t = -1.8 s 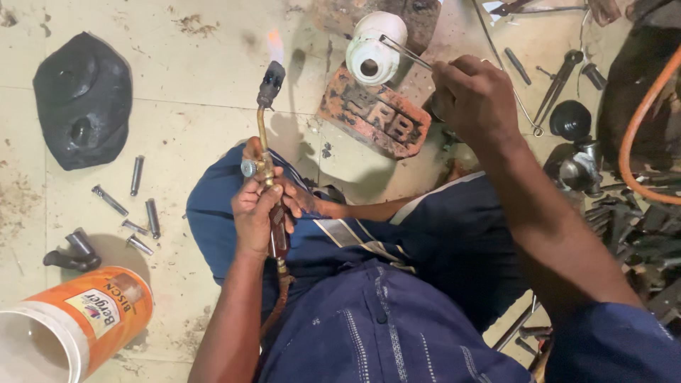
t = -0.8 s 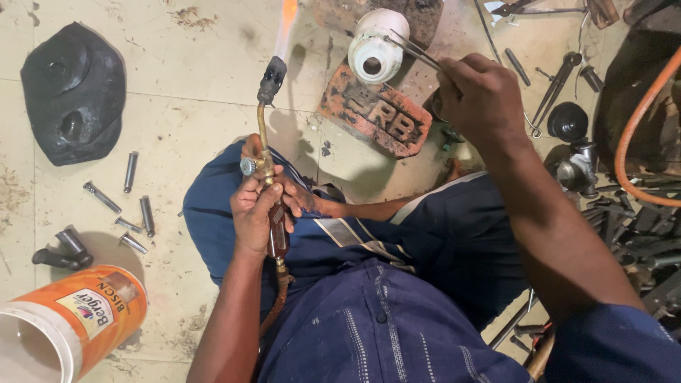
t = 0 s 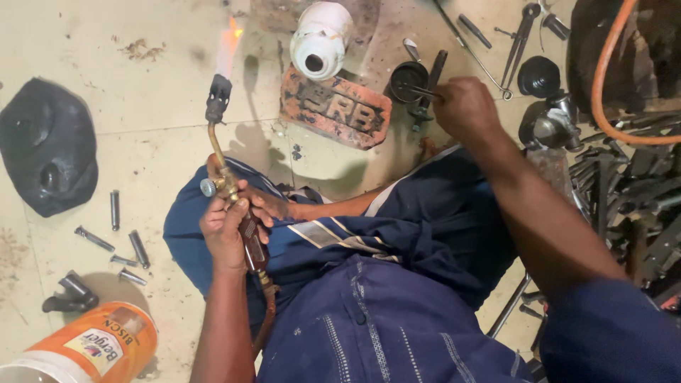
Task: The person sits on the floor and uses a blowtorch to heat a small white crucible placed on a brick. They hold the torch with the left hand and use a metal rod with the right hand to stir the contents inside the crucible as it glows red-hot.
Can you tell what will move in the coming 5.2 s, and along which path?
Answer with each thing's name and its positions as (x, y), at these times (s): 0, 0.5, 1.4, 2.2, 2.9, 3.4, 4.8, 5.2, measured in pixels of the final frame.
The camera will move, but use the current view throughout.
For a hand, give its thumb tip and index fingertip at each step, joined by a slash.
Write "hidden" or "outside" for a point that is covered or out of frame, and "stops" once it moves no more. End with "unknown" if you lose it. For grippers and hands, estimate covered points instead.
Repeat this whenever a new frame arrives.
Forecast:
metal tweezers: (431, 95) (443, 91) (434, 95) (368, 55) (363, 59) (436, 70) (429, 90) (434, 102)
right hand: (438, 97)/(433, 93) (446, 94)/(444, 91) (437, 95)/(436, 96) (385, 67)/(385, 63) (381, 72)/(379, 65) (446, 76)/(447, 71) (437, 95)/(434, 93) (439, 104)/(440, 106)

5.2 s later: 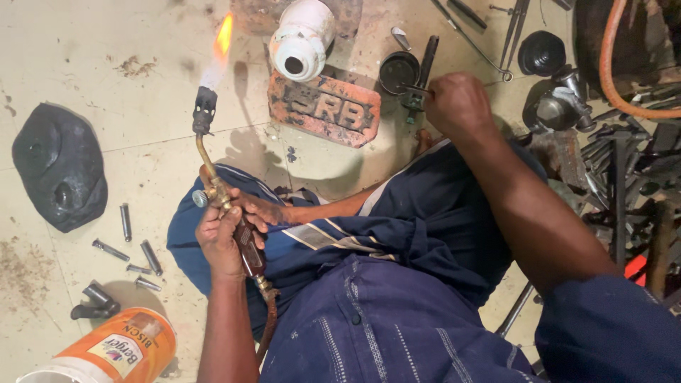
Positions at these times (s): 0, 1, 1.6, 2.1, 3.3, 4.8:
brass gas blowtorch: (220, 195) (219, 193) (221, 192) (218, 194) (292, 179) (287, 178)
metal tweezers: (426, 91) (418, 74) (338, 50) (337, 52) hidden (377, 155)
left hand: (236, 207)/(237, 190) (234, 207)/(235, 190) (235, 208)/(236, 189) (233, 208)/(235, 190) (304, 200)/(310, 200) (301, 195)/(305, 205)
right hand: (430, 94)/(432, 95) (424, 78)/(427, 75) (357, 60)/(357, 57) (360, 63)/(357, 56) (289, 178)/(275, 153) (283, 181)/(267, 149)

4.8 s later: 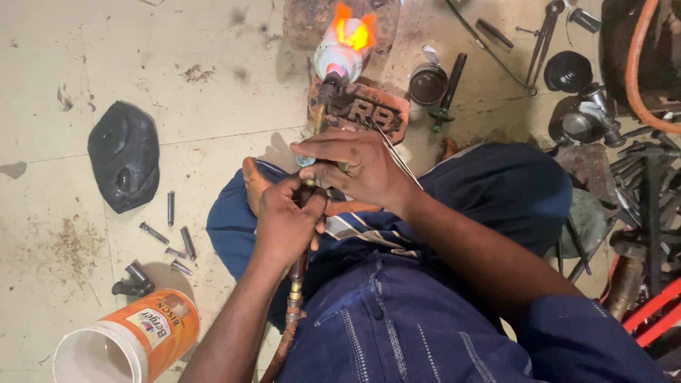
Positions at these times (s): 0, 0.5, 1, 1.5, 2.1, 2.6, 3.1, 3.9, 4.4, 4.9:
brass gas blowtorch: (311, 173) (310, 171) (305, 171) (301, 170) (298, 169) (292, 169) (293, 170) (290, 169) (289, 169) (297, 171)
metal tweezers: (395, 155) (388, 141) (421, 99) (408, 89) (409, 88) (410, 83) (414, 85) (412, 83) (410, 79) (382, 68)
left hand: (323, 190)/(325, 200) (320, 190)/(324, 200) (318, 190)/(321, 198) (313, 189)/(318, 196) (312, 187)/(316, 196) (306, 185)/(312, 191) (308, 186)/(313, 194) (305, 185)/(311, 191) (303, 187)/(309, 188) (312, 188)/(315, 199)
right hand: (307, 175)/(295, 145) (388, 169)/(397, 149) (423, 118)/(427, 103) (415, 93)/(415, 95) (412, 91)/(416, 94) (417, 92)/(420, 91) (421, 91)/(424, 94) (421, 88)/(422, 92) (417, 87)/(418, 86) (394, 87)/(395, 75)

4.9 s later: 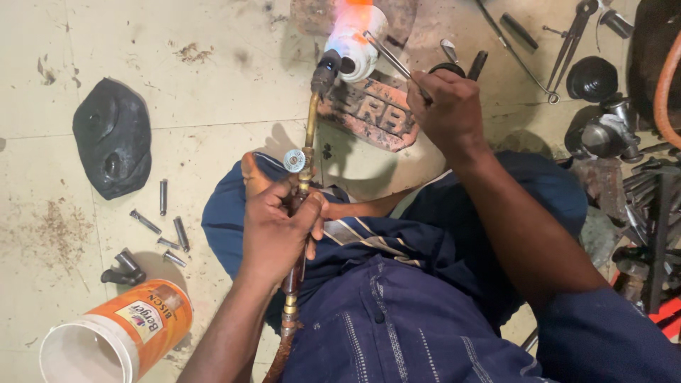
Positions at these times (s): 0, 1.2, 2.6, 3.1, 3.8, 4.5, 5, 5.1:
brass gas blowtorch: (305, 174) (318, 177) (322, 170) (316, 178) (316, 181) (308, 185) stops
metal tweezers: (399, 65) (481, 61) hidden (504, 80) stops
long thin metal rod with looped end: (512, 50) (512, 50) (512, 50) (512, 50) (550, 29) (555, 75) (539, 85) (545, 81)
small silvery-white scrap piece: (449, 50) (449, 50) (449, 50) (449, 50) (449, 50) (449, 50) (440, 43) (442, 33)
left hand: (320, 193)/(324, 204) (330, 197)/(334, 201) (335, 189)/(337, 201) (332, 196)/(335, 193) (332, 198)/(335, 196) (322, 205)/(326, 198) (330, 203)/(326, 183) (330, 202)/(329, 187)
right hand: (411, 87)/(413, 74) (488, 74)/(491, 71) (476, 55)/(478, 51) (526, 56)/(528, 53) (540, 68)/(540, 57) (537, 101)/(539, 93) (527, 108)/(526, 94) (530, 105)/(528, 93)

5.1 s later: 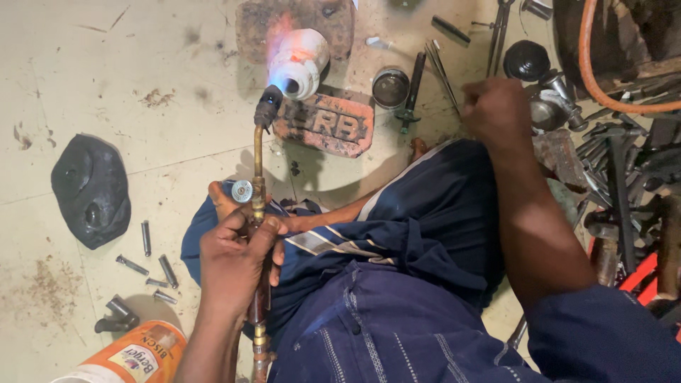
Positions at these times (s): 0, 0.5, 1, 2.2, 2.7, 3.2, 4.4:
long thin metal rod with looped end: (436, 77) (454, 37) (385, 86) (380, 85) (387, 88) (391, 89) (384, 90)
left hand: (277, 218)/(278, 203) (280, 223)/(285, 222) (277, 212)/(284, 216) (275, 211)/(281, 209) (279, 210)/(285, 214) (279, 211)/(285, 214) (277, 213)/(284, 204)
right hand: (466, 96)/(463, 86) (486, 75)/(486, 61) (445, 101)/(445, 96) (444, 97)/(441, 92) (449, 103)/(449, 97) (451, 103)/(448, 97) (442, 102)/(441, 97)

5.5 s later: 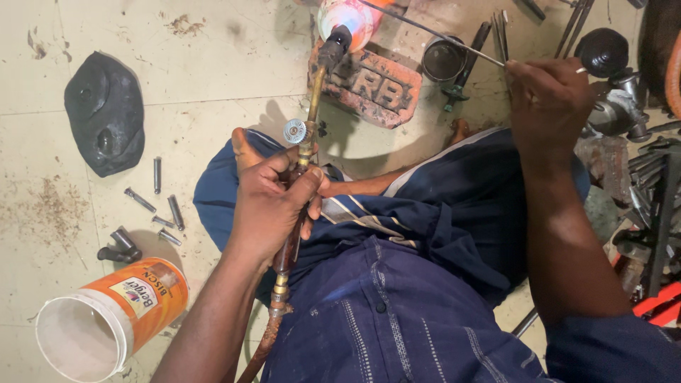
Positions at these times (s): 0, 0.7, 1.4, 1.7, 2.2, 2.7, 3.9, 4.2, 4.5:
left hand: (319, 171)/(322, 159) (322, 168)/(326, 170) (323, 169)/(325, 177) (323, 168)/(325, 176) (321, 168)/(325, 169) (321, 171)/(325, 171) (312, 163)/(317, 158) stops

